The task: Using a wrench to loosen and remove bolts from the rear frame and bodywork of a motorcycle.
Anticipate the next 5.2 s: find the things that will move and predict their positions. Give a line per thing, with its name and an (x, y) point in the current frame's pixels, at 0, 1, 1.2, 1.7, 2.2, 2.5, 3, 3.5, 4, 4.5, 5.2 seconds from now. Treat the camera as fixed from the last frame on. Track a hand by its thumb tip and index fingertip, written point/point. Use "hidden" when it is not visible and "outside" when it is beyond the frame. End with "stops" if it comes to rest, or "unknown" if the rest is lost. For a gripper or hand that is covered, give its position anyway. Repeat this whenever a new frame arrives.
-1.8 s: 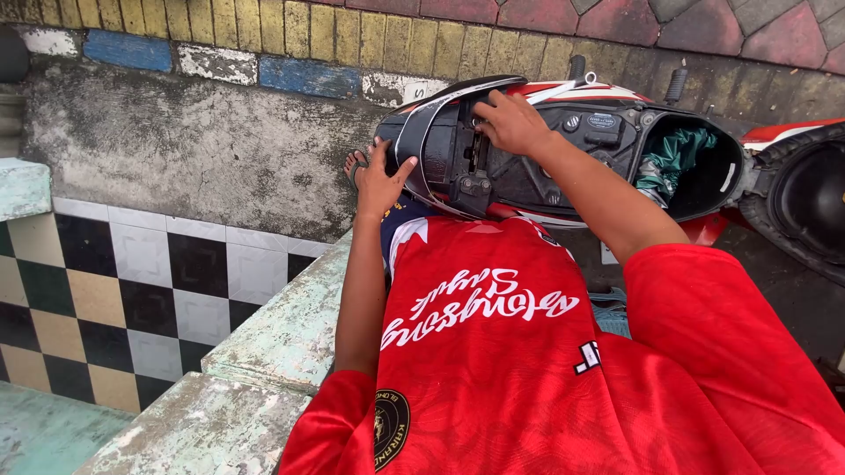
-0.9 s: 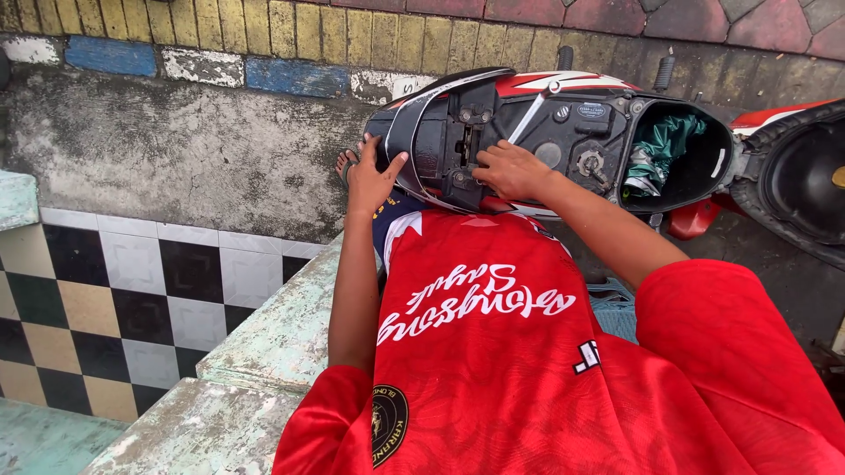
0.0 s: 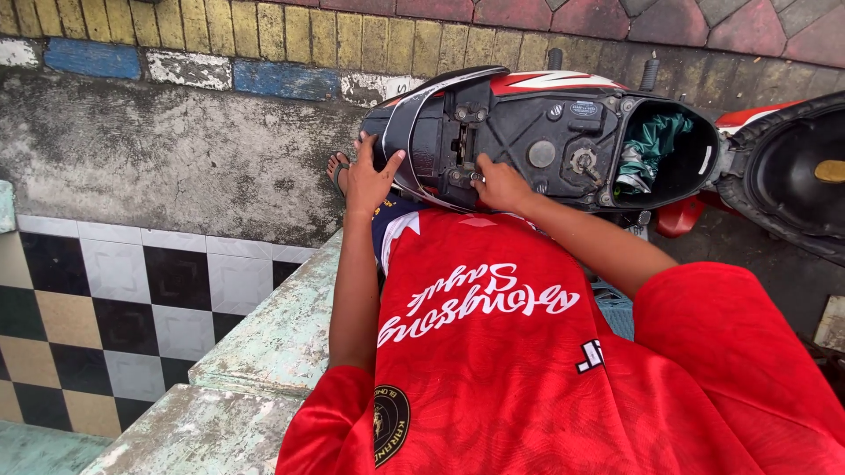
silver ring wrench: (508, 201) (486, 115) (535, 168) (532, 186) (516, 136) (498, 120) (519, 201) (516, 134) (529, 161) (530, 170) (517, 194)

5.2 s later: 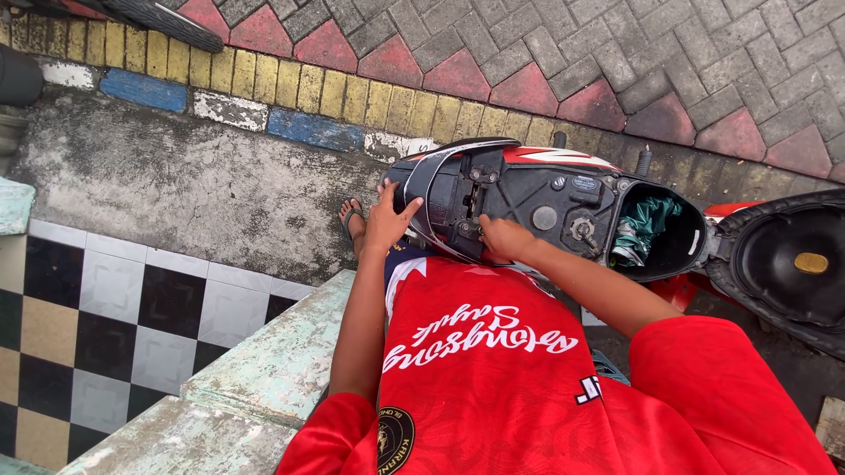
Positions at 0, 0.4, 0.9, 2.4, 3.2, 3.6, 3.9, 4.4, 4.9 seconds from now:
silver ring wrench: (522, 251) (537, 241) (507, 183) (526, 195) (513, 187) (537, 233) (527, 251) (519, 257) (533, 204)
right hand: (481, 240)/(486, 230) (483, 237)/(487, 230) (482, 231)/(481, 230) (486, 234)/(485, 228) (482, 232)/(485, 232) (487, 240)/(485, 229) (498, 247)/(495, 237) (501, 242)/(499, 246) (494, 228)/(501, 222)

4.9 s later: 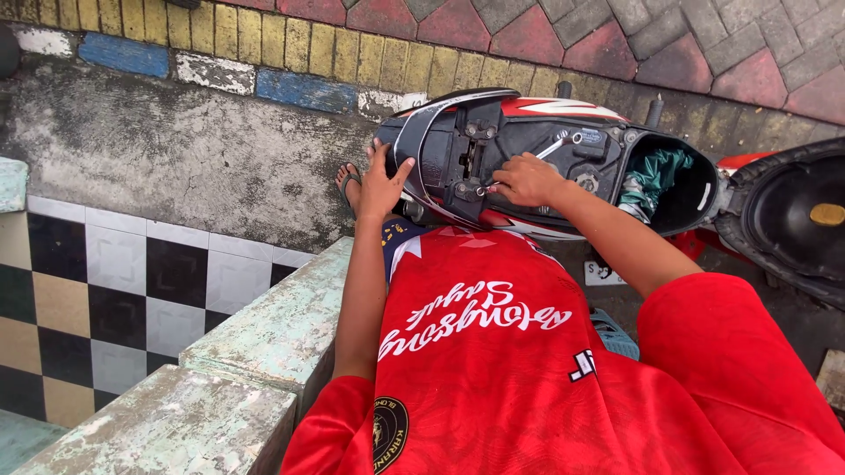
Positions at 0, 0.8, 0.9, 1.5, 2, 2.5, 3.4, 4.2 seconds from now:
silver ring wrench: (533, 161) (521, 218) (520, 219) (528, 153) (518, 220) (531, 170) (538, 197) (523, 199)
right hand: (492, 188)/(499, 181) (488, 199)/(491, 212) (490, 198)/(492, 208) (487, 187)/(492, 184) (487, 200)/(491, 204) (485, 192)/(491, 191) stops

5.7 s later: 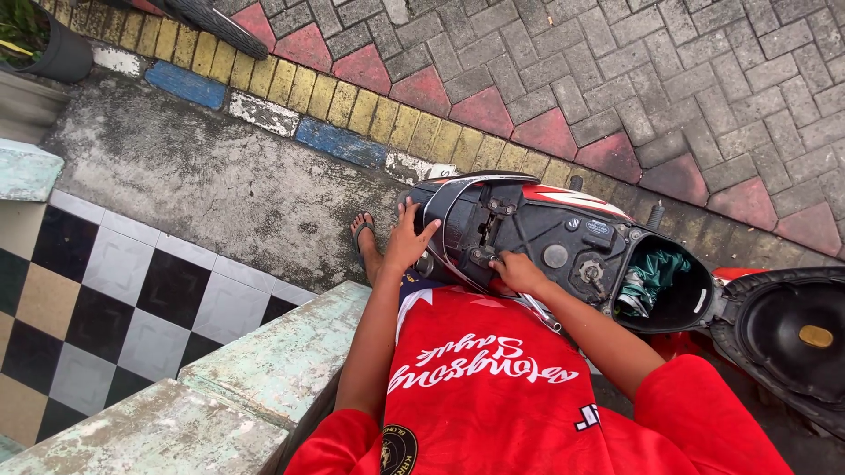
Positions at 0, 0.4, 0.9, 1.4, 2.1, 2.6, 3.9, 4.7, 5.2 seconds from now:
silver ring wrench: (527, 298) (543, 246) (537, 230) (527, 297) (527, 220) (524, 296) (524, 296) (539, 237) (545, 282)

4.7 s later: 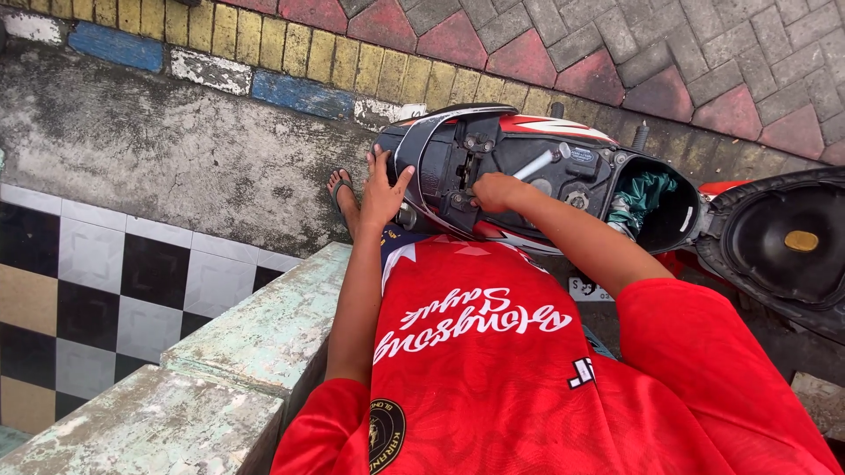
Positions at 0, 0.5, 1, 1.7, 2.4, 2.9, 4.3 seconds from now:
silver ring wrench: (523, 173) (532, 219) (507, 155) (509, 239) (506, 152) (507, 233) (514, 236)
right hand: (470, 203)/(484, 200) (479, 206)/(490, 212) (475, 204)/(481, 195) (471, 201)/(475, 215) (472, 200)/(480, 194) (472, 200)/(477, 212) (478, 198)/(485, 210)

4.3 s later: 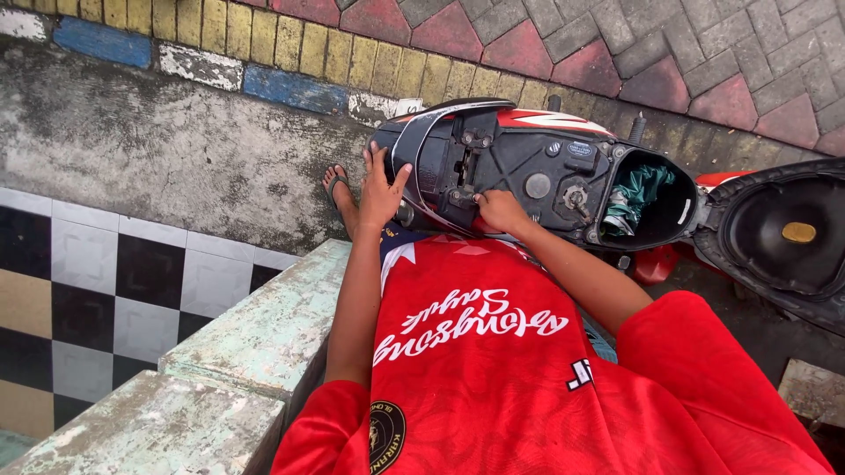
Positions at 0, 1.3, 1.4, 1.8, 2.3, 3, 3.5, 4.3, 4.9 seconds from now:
silver ring wrench: (512, 232) (518, 223) (528, 203) (499, 145) (508, 224) (527, 212) (511, 155) (524, 190) (494, 151)
right hand: (476, 194)/(483, 207) (472, 197)/(482, 210) (473, 201)/(485, 206) (470, 198)/(477, 190) (470, 197)/(477, 211) (473, 195)/(484, 207) (479, 195)/(485, 197) (470, 195)/(484, 201) (450, 191)/(460, 189)

